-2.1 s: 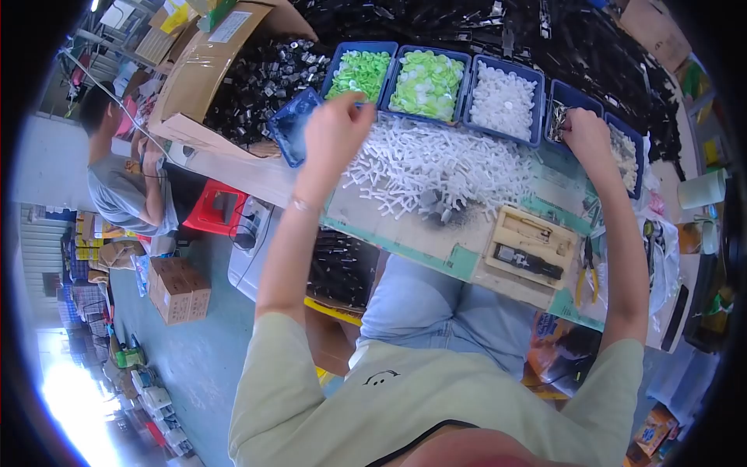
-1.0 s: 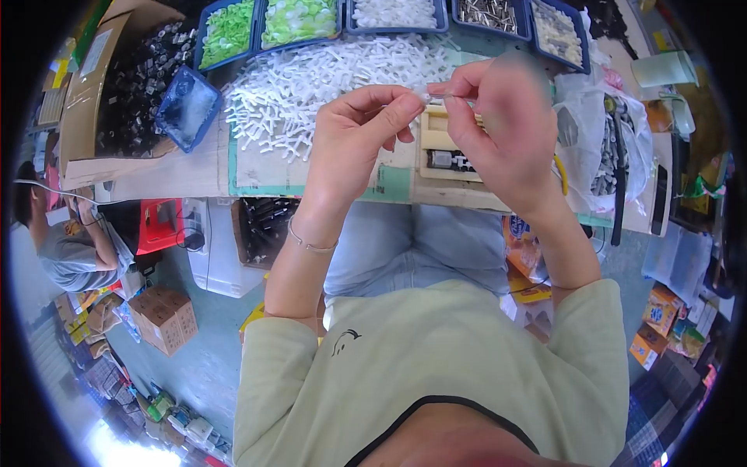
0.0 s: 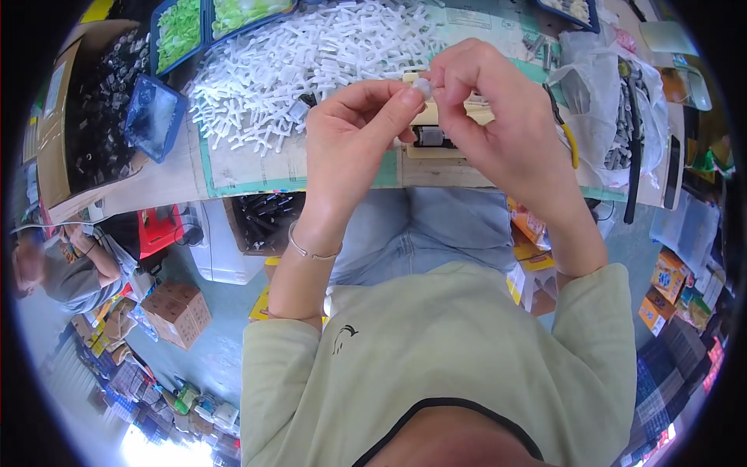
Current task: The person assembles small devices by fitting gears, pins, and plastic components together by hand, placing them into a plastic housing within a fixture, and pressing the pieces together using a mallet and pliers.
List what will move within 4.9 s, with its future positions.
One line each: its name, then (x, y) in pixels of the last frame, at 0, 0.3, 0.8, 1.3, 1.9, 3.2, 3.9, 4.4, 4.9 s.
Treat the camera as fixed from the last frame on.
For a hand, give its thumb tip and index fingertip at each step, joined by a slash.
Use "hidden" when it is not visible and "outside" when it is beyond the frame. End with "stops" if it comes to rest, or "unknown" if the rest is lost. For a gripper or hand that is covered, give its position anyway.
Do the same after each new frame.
small white gear: (423, 88) (455, 137) (470, 147) (465, 141) stops
metal pin: (431, 89) (455, 131) (473, 138) hidden hidden hidden hidden hidden hidden
gray plastic sleeve: hidden hidden hidden hidden hidden (522, 40) (493, 62) (479, 49) (435, 46)
white plastic lever: hidden hidden hidden hidden hidden hidden (261, 109) (214, 110) (173, 114)
left hand: (418, 97)/(416, 95) (441, 138)/(446, 123) (469, 160)/(456, 134) (452, 163)/(460, 145) (466, 176)/(474, 152) (382, 106)/(381, 104) (246, 113)/(237, 102) (150, 117)/(150, 112) (160, 124)/(160, 110)
right hand: (442, 99)/(450, 87) (459, 129)/(470, 110) (489, 158)/(494, 148) (486, 143)/(492, 139) (494, 140)/(487, 128) (520, 48)/(519, 30) (495, 78)/(492, 55) (478, 68)/(474, 39) (426, 80)/(421, 35)

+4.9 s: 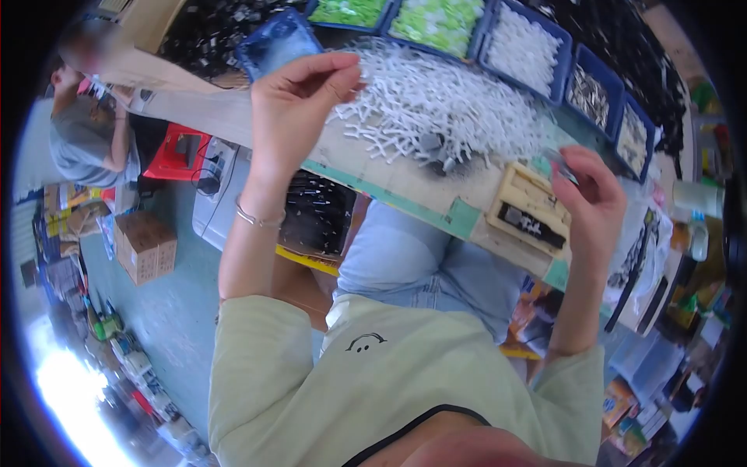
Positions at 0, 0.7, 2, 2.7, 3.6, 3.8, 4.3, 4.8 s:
gray plastic sleeve: (557, 161) (561, 196) (558, 240) hidden (559, 238) stops
white plastic lever: (356, 72) (533, 180) (546, 232) (540, 228) stops
black plastic cover: hidden hidden hidden hidden hidden hidden outside (580, 75)
left hand: (351, 72)/(354, 60) (514, 168)/(515, 152) (523, 242)/(537, 230) (533, 200)/(557, 176) outside outside outside (557, 39)/(558, 39)
right hand: (553, 184)/(565, 157) (554, 222)/(570, 198) (555, 258)/(564, 244) (591, 278)/(617, 268) (707, 252)/(724, 256) (651, 213)/(669, 211) (612, 182)/(619, 180) (600, 92)/(598, 65)

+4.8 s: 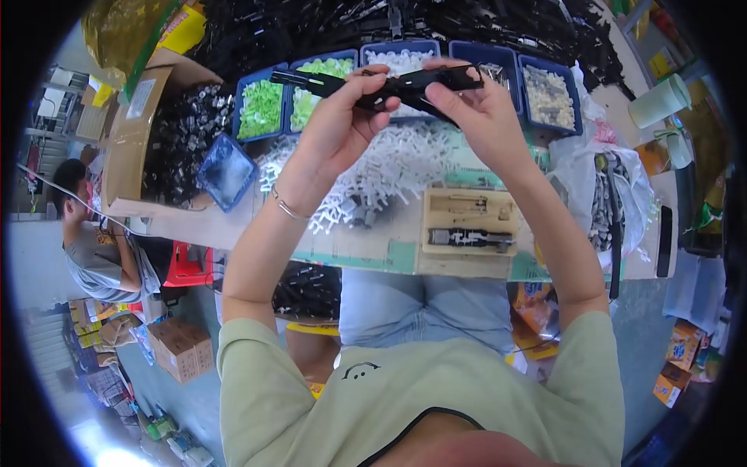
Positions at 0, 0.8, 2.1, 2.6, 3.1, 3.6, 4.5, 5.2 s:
black plastic cover: (438, 79) (460, 212) (477, 238) stops
black plastic cover: (327, 85) (304, 174) stops
black plastic cover: (418, 102) (395, 180) stops
mallet with black handle: (613, 208) (613, 208) (597, 197) (543, 240) (537, 234) (547, 210) (460, 244) (630, 177)
left hand: (373, 76)/(383, 70) (408, 240)/(400, 190) (457, 248)/(464, 234) (456, 252)/(469, 238) (458, 252)/(466, 234) (461, 262)/(472, 244) (464, 286)/(464, 281) (463, 277)/(477, 262)
right hand: (425, 95)/(425, 66) (471, 233)/(460, 207) (592, 214)/(587, 206) (535, 254)/(536, 242) (525, 254)/(526, 241) (533, 227)/(532, 217) (447, 255)/(445, 238) (627, 187)/(636, 168)

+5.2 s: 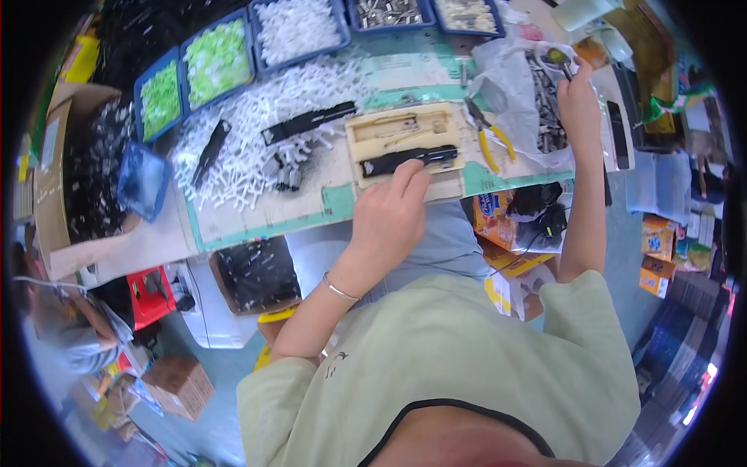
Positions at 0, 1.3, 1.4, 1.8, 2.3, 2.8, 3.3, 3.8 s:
black housing with motor: (410, 165) (399, 154) (392, 157) (309, 261) (271, 264) hidden hidden hidden
black plastic cover: (410, 159) (398, 150) (391, 153) (308, 259) (270, 262) hidden hidden hidden
mallet with black handle: (568, 70) (573, 102) stops
yellow-handled pliers: (488, 132) (447, 170) (436, 174) (478, 139) (483, 127) stops
black plastic housing: hidden hidden hidden hidden hidden outside outside (388, 160)
left hand: (413, 203)/(423, 182) (405, 157)/(398, 134) (398, 162)/(395, 140) (321, 268)/(331, 257) (294, 264)/(289, 242) (306, 179)/(292, 161) (300, 182)/(294, 172) (240, 175)/(242, 162)
right hand: (569, 78)/(574, 59) (452, 206)/(465, 200) (440, 212)/(455, 206) (469, 171)/(479, 171) (476, 119)/(486, 111) outside outside (411, 173)/(416, 165)

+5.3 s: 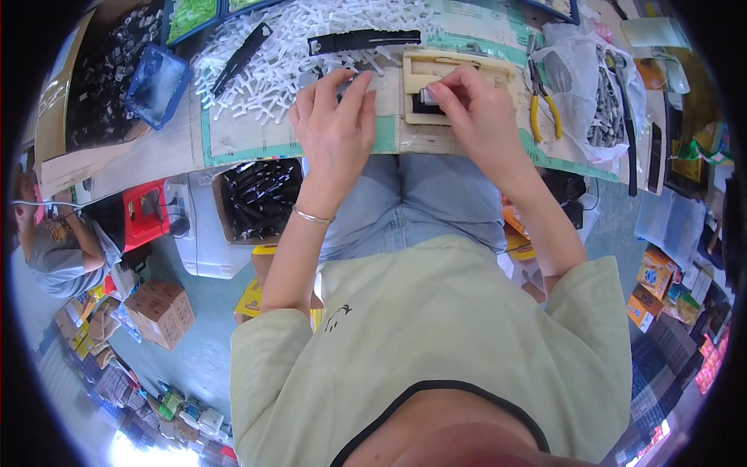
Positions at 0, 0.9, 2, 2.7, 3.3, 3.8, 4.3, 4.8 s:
small white gear: hidden hidden hidden outside (451, 100) stops
metal pin: hidden hidden outside outside (455, 98) hidden hidden hidden
left hand: (367, 97)/(367, 76) (413, 118)/(436, 99) outside outside (438, 130)/(452, 112) (439, 127)/(442, 107) (445, 117)/(433, 89) outside
right hand: (430, 89)/(440, 90) outside outside outside (460, 106)/(464, 97) (460, 105)/(464, 97) outside outside

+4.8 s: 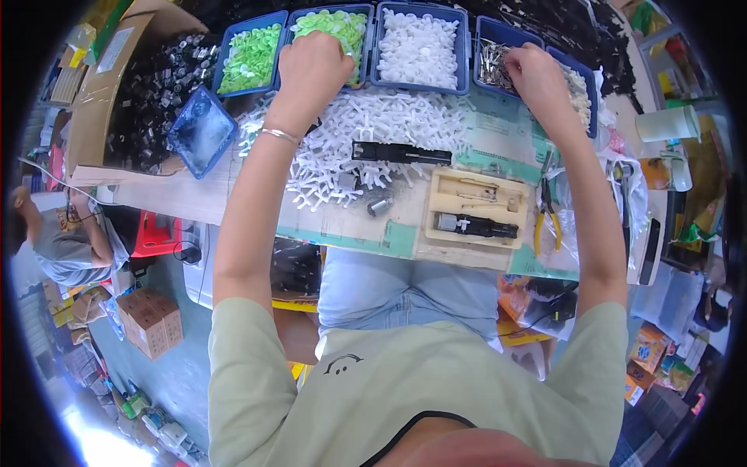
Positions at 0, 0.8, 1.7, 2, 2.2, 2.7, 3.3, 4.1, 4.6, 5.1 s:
small white gear: hidden (451, 163) (466, 203) (467, 274) (473, 281) (476, 229) stops
metal pin: hidden (462, 175) (470, 203) (470, 269) hidden hidden hidden hidden hidden hidden
left hand: (346, 58)/(337, 57) (438, 157)/(441, 160) (458, 208)/(456, 190) (455, 282)/(460, 278) (451, 292)/(461, 282) (466, 264)/(473, 249) (456, 257)/(470, 234) (244, 88)/(233, 77) (242, 60)/(235, 58) (244, 62)/(242, 56)
right hand: (511, 60)/(511, 62) (467, 183)/(478, 180) (478, 213)/(485, 203) (476, 275)/(477, 265) (481, 288)/(485, 276) (482, 235)/(485, 229) (491, 251)/(492, 241) (438, 344)/(446, 350) (521, 230)/(543, 235) (506, 68)/(507, 66)

